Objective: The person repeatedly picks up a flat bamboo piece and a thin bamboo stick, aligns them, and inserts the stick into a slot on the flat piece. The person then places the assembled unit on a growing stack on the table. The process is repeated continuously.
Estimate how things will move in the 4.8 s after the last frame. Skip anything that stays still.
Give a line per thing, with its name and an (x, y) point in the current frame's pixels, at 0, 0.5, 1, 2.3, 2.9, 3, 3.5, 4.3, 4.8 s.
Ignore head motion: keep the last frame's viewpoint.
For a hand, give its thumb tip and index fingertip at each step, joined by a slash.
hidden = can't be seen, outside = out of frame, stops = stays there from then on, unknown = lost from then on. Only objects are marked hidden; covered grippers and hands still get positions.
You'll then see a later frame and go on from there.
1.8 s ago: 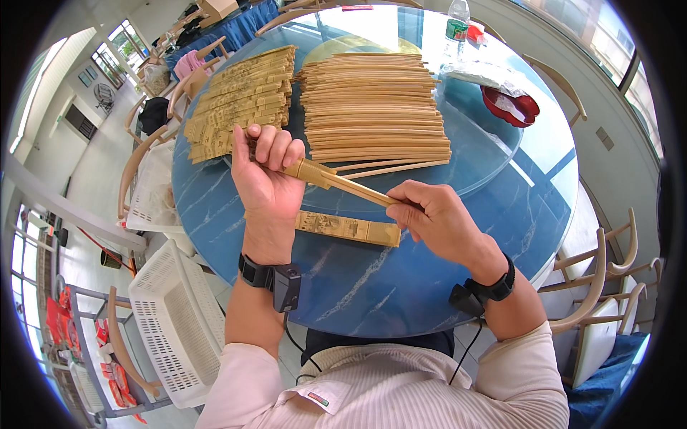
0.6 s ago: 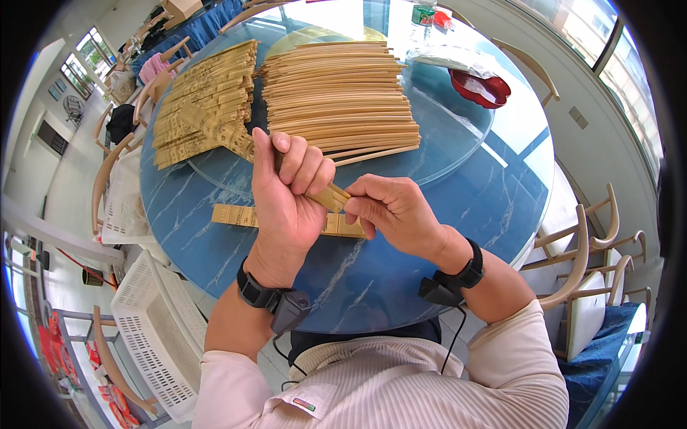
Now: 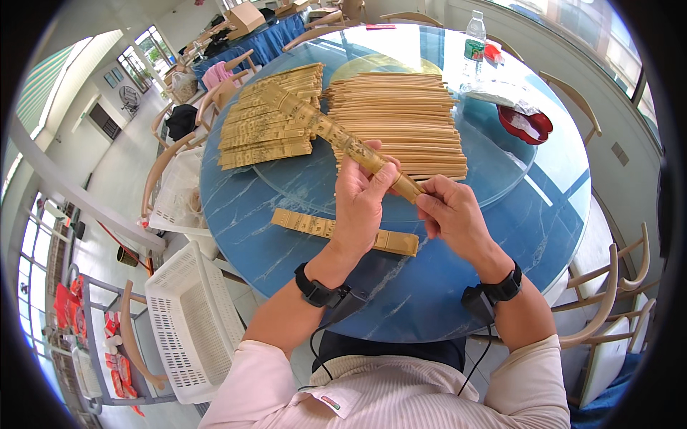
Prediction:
printed tan paper chopstick sleeve: (337, 136) (355, 134) (315, 108) hidden hidden hidden hidden hidden hidden
pair of bamboo chopsticks: hidden hidden hidden (392, 181) (391, 188) (393, 187) (422, 202) (493, 160) (497, 156)
single bamboo chopstick: hidden hidden hidden (392, 186) (396, 196) (397, 193) (434, 185) (425, 209) (414, 217)
left hand: (382, 158)/(381, 145) (398, 161)/(397, 166) (402, 157)/(398, 156) (349, 189)/(347, 182) (339, 201)/(335, 193) (339, 200)/(335, 193) (347, 179)/(345, 176) (378, 230)/(382, 207) (372, 212)/(379, 201)
right hand: (420, 196)/(419, 203) (429, 193)/(430, 199) (429, 182)/(429, 187) (441, 170)/(442, 176) (448, 169)/(451, 170) (447, 169)/(450, 169) (391, 209)/(402, 201) (487, 141)/(477, 147) (492, 136)/(481, 141)

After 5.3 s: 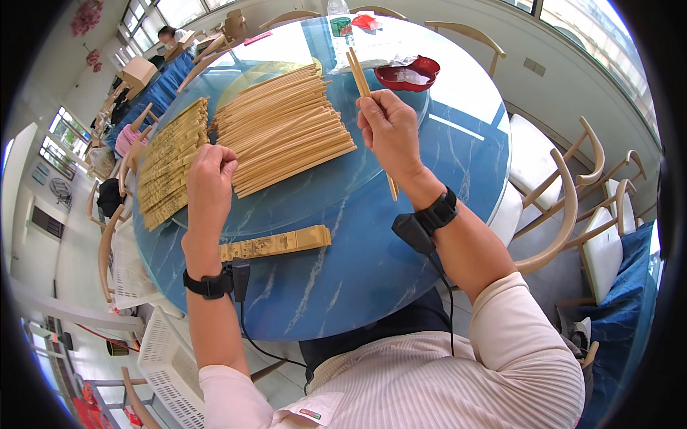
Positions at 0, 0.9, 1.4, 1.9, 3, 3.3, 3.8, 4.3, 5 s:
pair of bamboo chopsticks: (372, 118) (370, 118) (333, 176) (343, 146) (324, 172) (322, 174) (319, 179) (294, 187) (297, 208)
printed tan paper chopstick sleeve: hidden (269, 244) (265, 227) (275, 176) (192, 178) (188, 180) (211, 172) (189, 163) (193, 163)
left hand: (235, 163)/(230, 161) (299, 254)/(292, 225) (294, 236)/(287, 210) (314, 207)/(314, 210) (224, 182)/(223, 168) (219, 185)/(219, 172) (252, 181)/(250, 178) (217, 178)/(224, 179) (208, 180)/(214, 180)
right hand: (364, 98)/(358, 107) (361, 97)/(352, 104) (304, 189)/(318, 191) (313, 160)/(320, 154) (314, 177)/(319, 169) (313, 180)/(318, 171) (312, 183)/(314, 177) (305, 197)/(302, 189) (298, 199)/(301, 227)

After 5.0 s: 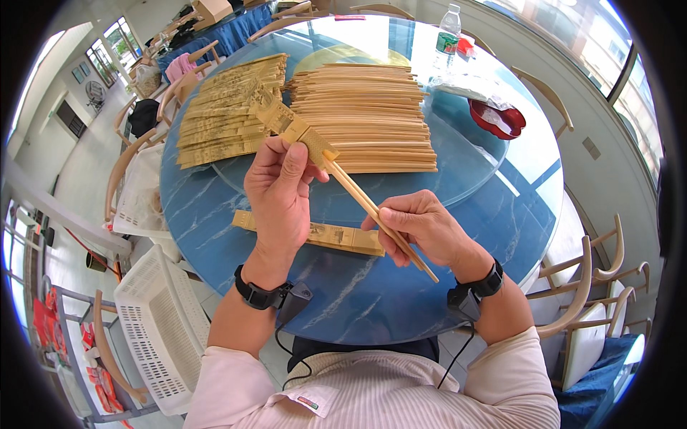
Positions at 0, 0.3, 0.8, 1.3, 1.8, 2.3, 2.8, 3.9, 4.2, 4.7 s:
pair of bamboo chopsticks: (374, 212) (373, 204) (365, 196) (376, 188) (355, 192) (337, 196) (328, 195) (356, 216) hidden hidden
printed tan paper chopstick sleeve: (281, 120) (281, 120) (281, 125) (314, 128) (309, 145) (241, 172) (233, 168) (282, 181) (279, 186) (309, 147)
left hand: (294, 146)/(299, 149) (296, 146)/(301, 148) (296, 152)/(300, 153) (350, 167)/(347, 172) (376, 182)/(382, 174) (229, 135)/(246, 150) (226, 140)/(255, 158) (277, 148)/(315, 173) (291, 153)/(336, 160) (291, 136)/(295, 131)
right hand: (379, 204)/(368, 232) (378, 200)/(369, 221) (378, 203)/(372, 212) (387, 185)/(375, 209) (382, 198)/(389, 166) (368, 221)/(371, 209) (371, 211)/(367, 194) (361, 216)/(361, 232) (365, 212)/(360, 221) (395, 187)/(395, 199)

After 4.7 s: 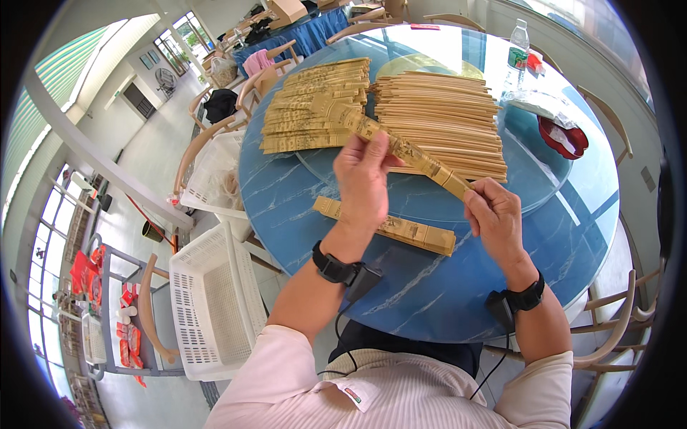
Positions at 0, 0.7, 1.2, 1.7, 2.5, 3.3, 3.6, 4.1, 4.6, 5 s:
printed tan paper chopstick sleeve: (395, 146) (398, 145) (272, 44) (298, 100) (298, 43) hidden hidden hidden hidden hidden
pair of bamboo chopsticks: hidden hidden hidden hidden hidden hidden (446, 171) (438, 184) (443, 186) (450, 183)
left hand: (380, 134)/(383, 130) (420, 157)/(421, 152) (295, 42)/(304, 48) (307, 111)/(312, 101) (301, 54)/(307, 39) (372, 140)/(376, 135) (391, 177)/(399, 169) (379, 189)/(379, 181) (388, 190)/(386, 180) (399, 174)/(394, 176)
right hand: (468, 192)/(467, 203) (456, 191)/(461, 202) (453, 190)/(467, 197) (458, 189)/(471, 196) (457, 189)/(470, 198) (509, 152)/(513, 160) (521, 142)/(523, 150) (527, 140)/(526, 150) stops

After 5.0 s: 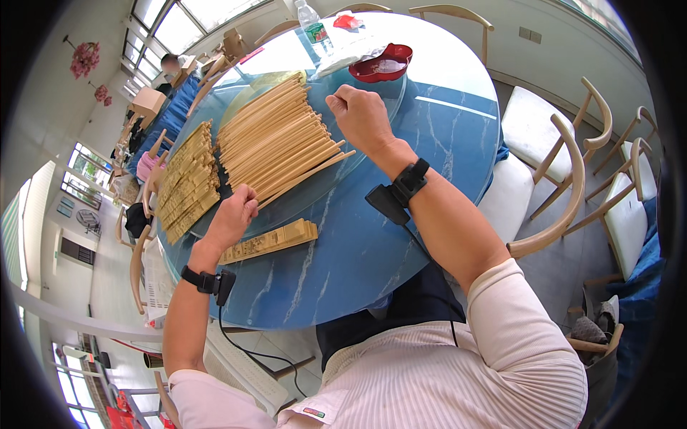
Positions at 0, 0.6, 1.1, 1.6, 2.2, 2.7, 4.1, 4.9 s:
pair of bamboo chopsticks: (301, 178) (291, 180) (304, 172) (309, 161) (316, 148) (314, 180) (316, 159) (294, 179)
printed tan paper chopstick sleeve: hidden hidden hidden hidden (268, 241) (268, 240) (260, 180) (204, 196)
left hand: (254, 200)/(253, 204) (245, 180)/(247, 183) (226, 193)/(236, 186) (255, 213)/(252, 205) (291, 246)/(284, 224) (288, 246)/(282, 226) (273, 200)/(284, 200) (221, 195)/(223, 182)
right hand: (328, 97)/(338, 104) (288, 131)/(290, 113) (270, 190)/(287, 179) (289, 116)/(306, 118) (290, 119)/(301, 134) (280, 180)/(300, 186) (287, 159)/(297, 157) (286, 187)/(289, 176)

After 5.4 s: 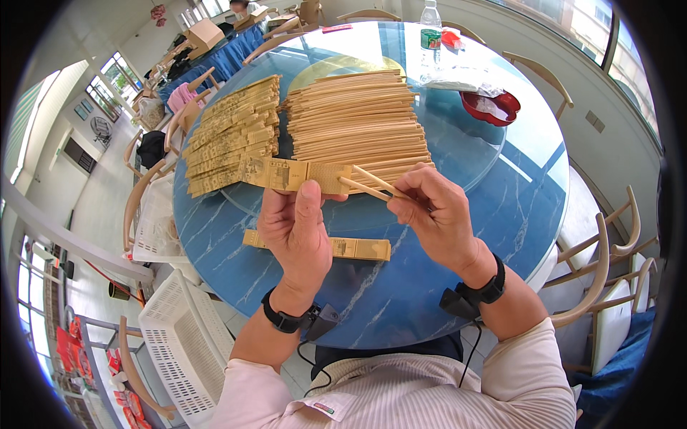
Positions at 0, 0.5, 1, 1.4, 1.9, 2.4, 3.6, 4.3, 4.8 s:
pair of bamboo chopsticks: (404, 198) (401, 197) (397, 188) (386, 191) (378, 195) (380, 197) (332, 209) (336, 214) (351, 226)
printed tan paper chopstick sleeve: (286, 175) (298, 169) (315, 162) (296, 162) (279, 156) (293, 159) (237, 187) (230, 185) (281, 184)
left hand: (305, 184)/(309, 168) (340, 185)/(339, 174) (377, 199)/(376, 189) (330, 169)/(340, 163) (307, 161)/(321, 151) (331, 170)/(341, 160) (218, 161)/(240, 144) (218, 164)/(238, 165) (278, 160)/(302, 166)
right hand: (390, 203)/(401, 193) (391, 197)/(397, 190) (390, 193)/(396, 184) (384, 197)/(390, 189) (387, 197)/(395, 206) (387, 195)/(393, 208) (373, 224)/(381, 235) (372, 223)/(370, 229) (358, 237)/(355, 238)

